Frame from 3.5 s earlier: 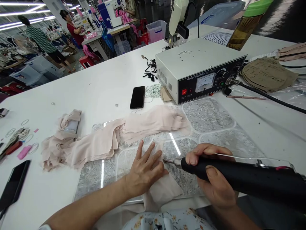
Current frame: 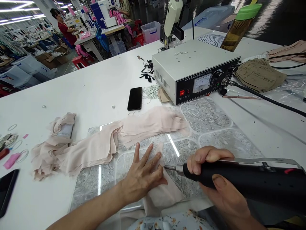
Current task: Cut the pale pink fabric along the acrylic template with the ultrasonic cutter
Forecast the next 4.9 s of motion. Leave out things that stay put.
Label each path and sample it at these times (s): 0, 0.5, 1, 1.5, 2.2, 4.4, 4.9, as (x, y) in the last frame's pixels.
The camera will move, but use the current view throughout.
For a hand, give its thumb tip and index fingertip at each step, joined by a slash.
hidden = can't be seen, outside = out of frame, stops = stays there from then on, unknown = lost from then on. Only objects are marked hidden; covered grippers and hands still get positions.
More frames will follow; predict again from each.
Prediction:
black handheld ultrasonic cutter: (241, 179) (239, 180) (234, 178) (228, 175) (229, 173) (237, 176) (237, 176)
pale pink fabric piece: (162, 192) (162, 192) (162, 192) (162, 192) (162, 192) (136, 190) (129, 189)
left hand: (165, 178)/(160, 171) (165, 179)/(160, 171) (165, 180)/(160, 171) (166, 179)/(160, 171) (165, 178)/(159, 171) (128, 197)/(129, 177) (122, 191)/(125, 175)
right hand: (216, 171)/(211, 163) (210, 171)/(208, 165) (206, 169)/(204, 163) (204, 164)/(204, 161) (200, 160)/(201, 157) unknown

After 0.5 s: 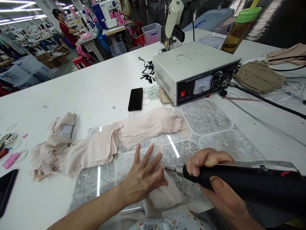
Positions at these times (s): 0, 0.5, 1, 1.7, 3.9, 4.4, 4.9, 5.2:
black handheld ultrasonic cutter: (241, 181) (236, 180) (231, 176) (231, 175) (238, 178) stops
pale pink fabric piece: (162, 193) (162, 193) (162, 193) (162, 193) (137, 190) (130, 190) stops
left hand: (166, 180)/(161, 172) (166, 181)/(161, 171) (166, 180)/(160, 172) (166, 180)/(160, 172) (128, 198)/(129, 178) (122, 192)/(125, 175) (120, 192)/(126, 175) (118, 196)/(124, 178)
right hand: (212, 172)/(210, 166) (208, 170)/(206, 164) (206, 165)/(205, 162) (201, 161)/(203, 158) unknown

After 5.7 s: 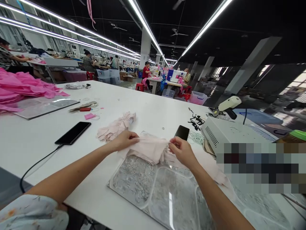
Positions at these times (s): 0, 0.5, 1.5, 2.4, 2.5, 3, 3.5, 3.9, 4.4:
pale pink fabric piece: (149, 146) (142, 143) (142, 143) hidden hidden hidden hidden hidden hidden
pale pink fabric piece: hidden (180, 154) (190, 160) (185, 198) (185, 197) (176, 206) (180, 204) (181, 198) (181, 198)
left hand: (140, 140)/(138, 144) (167, 169)/(167, 170) (187, 157)/(186, 152) (158, 205)/(162, 212) (172, 202)/(173, 211) (194, 212)/(198, 208) (197, 205)/(206, 212) (205, 216)/(218, 224) (203, 214)/(218, 222)
right hand: (166, 142)/(167, 143) (192, 162)/(190, 158) (193, 157)/(194, 154) outside/(210, 210) outside/(215, 209) outside unknown

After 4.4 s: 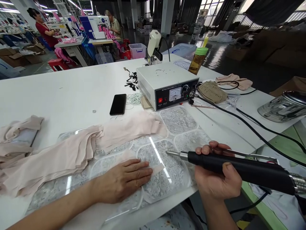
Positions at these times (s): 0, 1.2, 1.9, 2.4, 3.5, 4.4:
black handheld ultrasonic cutter: (234, 169) (221, 175) (209, 171) (201, 175) (191, 185) (209, 192)
pale pink fabric piece: (109, 198) (109, 198) (109, 198) (109, 198) (106, 207) (115, 202)
left hand: (139, 186)/(153, 179) (141, 186)/(153, 179) (142, 186)/(152, 180) (141, 188)/(152, 181) (141, 188)/(151, 181) (132, 184)/(141, 180)
right hand: (226, 163)/(222, 148) (229, 175)/(216, 161) (220, 169)/(211, 159) (215, 171)/(208, 161) (212, 181)/(201, 169) (211, 170)/(209, 162)

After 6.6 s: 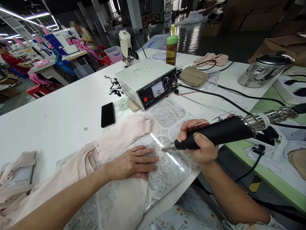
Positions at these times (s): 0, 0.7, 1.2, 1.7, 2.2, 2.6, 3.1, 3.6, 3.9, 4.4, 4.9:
black handheld ultrasonic cutter: (216, 134) (216, 134) (211, 135) (212, 141) (207, 147) (208, 146) (200, 154) (196, 154) (196, 154) (194, 154) (193, 155)
left hand: (149, 178)/(156, 168) (149, 178)/(151, 169) (148, 180)/(150, 172) (149, 181)/(150, 175) (148, 181)/(146, 178) (147, 182)/(146, 177) (148, 185)/(144, 177) (147, 183)/(144, 178) (148, 186)/(144, 178) (147, 184)/(144, 177) (147, 182)/(144, 177)
right hand: (194, 133)/(192, 129) (196, 134)/(192, 129) (196, 134)/(191, 129) (199, 141)/(192, 132) (200, 146)/(192, 137) (201, 145)/(192, 135) (197, 155)/(186, 143) (193, 156)/(183, 144) (193, 156)/(184, 144) (189, 156)/(181, 146) (188, 156)/(181, 149)

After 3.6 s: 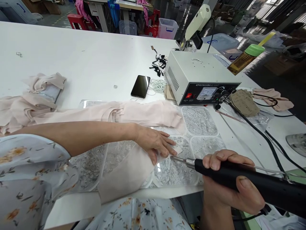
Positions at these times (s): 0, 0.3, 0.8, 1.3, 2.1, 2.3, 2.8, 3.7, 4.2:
black handheld ultrasonic cutter: (248, 180) (246, 179) (246, 178) (245, 178) (235, 180) (233, 179) stops
right hand: (239, 178)/(232, 162) (240, 178)/(233, 162) (235, 176)/(230, 162) (235, 175)/(229, 164) (231, 178)/(224, 165) (227, 178)/(220, 164) stops

